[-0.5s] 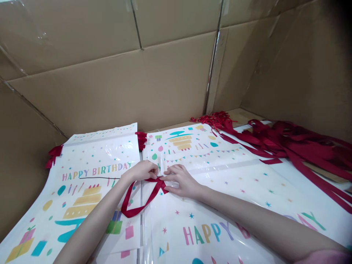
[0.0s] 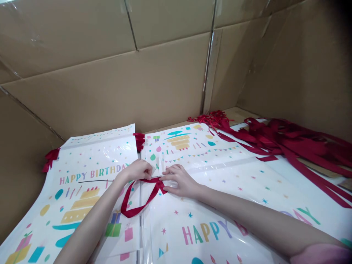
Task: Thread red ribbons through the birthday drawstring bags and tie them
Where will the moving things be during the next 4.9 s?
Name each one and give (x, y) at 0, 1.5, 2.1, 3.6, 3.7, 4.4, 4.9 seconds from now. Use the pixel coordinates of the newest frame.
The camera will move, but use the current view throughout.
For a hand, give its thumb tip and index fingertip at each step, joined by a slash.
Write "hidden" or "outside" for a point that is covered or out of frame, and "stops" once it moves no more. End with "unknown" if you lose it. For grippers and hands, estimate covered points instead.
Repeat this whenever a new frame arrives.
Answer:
red ribbon: (143, 195) (147, 187) (149, 187) (150, 184) (150, 184) (154, 183) (158, 183)
thin metal threading rod: (117, 180) (125, 179) (127, 178) (135, 178) (134, 178) hidden hidden
left hand: (150, 177)/(148, 178) (148, 179)/(148, 179) (152, 177)/(153, 179) (149, 179)/(148, 178) (148, 178)/(148, 178) (150, 175)/(152, 178) (156, 183)/(155, 175)

